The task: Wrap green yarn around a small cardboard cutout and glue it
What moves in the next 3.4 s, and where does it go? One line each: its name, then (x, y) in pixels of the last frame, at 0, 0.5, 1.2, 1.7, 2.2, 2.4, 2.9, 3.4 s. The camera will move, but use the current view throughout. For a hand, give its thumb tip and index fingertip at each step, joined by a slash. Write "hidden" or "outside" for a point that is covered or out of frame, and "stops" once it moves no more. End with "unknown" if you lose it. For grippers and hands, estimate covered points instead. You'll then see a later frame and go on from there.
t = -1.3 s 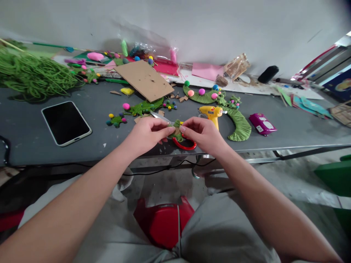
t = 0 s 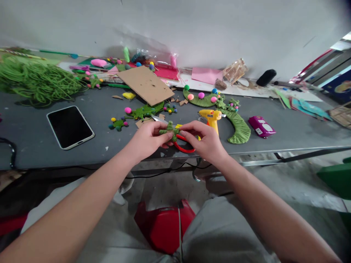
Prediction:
left hand: (181, 135)/(175, 133) (180, 137)/(176, 133) (180, 136)/(176, 132) (180, 140)/(177, 136) (179, 137)/(176, 135) (180, 138)/(177, 135) (179, 145)/(178, 139) (178, 141)/(177, 136)
right hand: (181, 133)/(179, 131) (178, 136)/(179, 131) (183, 134)/(180, 133) (181, 137)/(180, 136) (180, 139)/(179, 131) (182, 136)/(180, 132) (179, 145)/(179, 137) (183, 138)/(181, 135)

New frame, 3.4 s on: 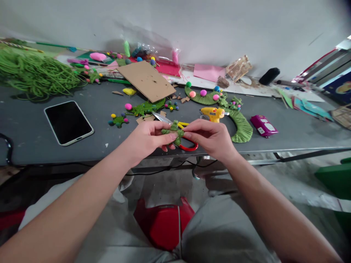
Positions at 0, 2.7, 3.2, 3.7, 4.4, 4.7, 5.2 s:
small cardboard star wrapped in green yarn: (174, 132) hidden hidden (156, 127) (162, 126) (163, 126) (160, 125)
right hand: (185, 136)/(184, 132) (171, 135)/(166, 127) (171, 136)/(167, 127) (170, 138)/(165, 128) (173, 127)/(169, 126) (173, 128)/(171, 127) (169, 126)/(166, 125)

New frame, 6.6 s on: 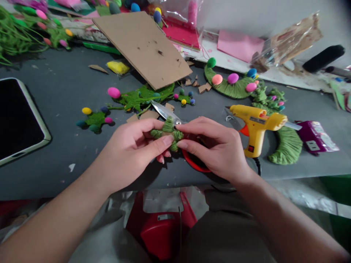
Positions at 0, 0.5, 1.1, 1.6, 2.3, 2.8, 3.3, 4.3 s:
small cardboard star wrapped in green yarn: (168, 134) (169, 133) (170, 135) (170, 136) (170, 132) (169, 128) (171, 117) (175, 92)
left hand: (175, 138)/(175, 138) (176, 139)/(174, 137) (175, 142)/(176, 139) (176, 142)/(176, 143) (179, 137)/(175, 139) (181, 134)/(176, 137) (181, 125)/(177, 130) unknown
right hand: (180, 146)/(177, 130) (187, 138)/(187, 139) (188, 139)/(187, 141) (185, 141)/(184, 143) (183, 135)/(180, 139) (181, 131)/(178, 137) (178, 124)/(176, 133) (185, 97)/(184, 111)

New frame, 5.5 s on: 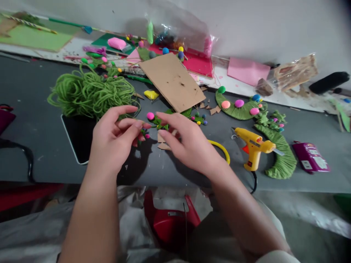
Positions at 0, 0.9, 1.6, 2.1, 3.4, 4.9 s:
bundle of green yarn: (92, 94) (58, 88) (73, 90) (84, 93) (77, 90) (82, 90)
left hand: (145, 125)/(138, 111) (115, 112)/(116, 108) (120, 110)/(118, 107) (122, 113)/(120, 107) (117, 110)/(118, 109) (116, 110)/(117, 110)
right hand: (166, 131)/(157, 120) (131, 129)/(141, 142) (119, 155)/(122, 165) (125, 136)/(135, 140) (116, 158)/(126, 163) (124, 139)/(137, 150)

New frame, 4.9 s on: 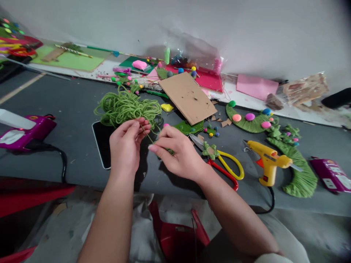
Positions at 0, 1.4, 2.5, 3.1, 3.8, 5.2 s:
bundle of green yarn: (127, 108) (132, 104) (132, 103) (109, 97) (102, 93) hidden
left hand: (142, 122)/(143, 122) (137, 121)/(139, 121) (142, 122)/(144, 122) (118, 114)/(120, 113) (110, 109)/(115, 110) unknown
right hand: (151, 148)/(159, 158) (159, 156)/(181, 167) (154, 141)/(161, 152) (157, 176)/(173, 174) (187, 182)/(206, 185) (228, 174)/(231, 169)

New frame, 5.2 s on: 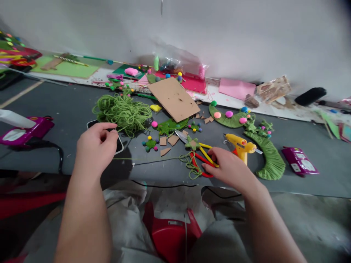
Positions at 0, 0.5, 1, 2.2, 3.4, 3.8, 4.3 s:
small cardboard star wrapped in green yarn: (192, 144) (193, 143) (194, 137) (154, 131) (152, 132) (151, 133) (155, 133)
scissors with red and yellow handles: (195, 148) (197, 147) (198, 140) (159, 134) (156, 136) (155, 136) (158, 136)
right hand: (207, 162)/(211, 158) (208, 160)/(214, 157) (207, 153)/(210, 150) (165, 141)/(173, 138) (163, 140)/(171, 139) (164, 140)/(170, 139) (165, 141)/(174, 139)

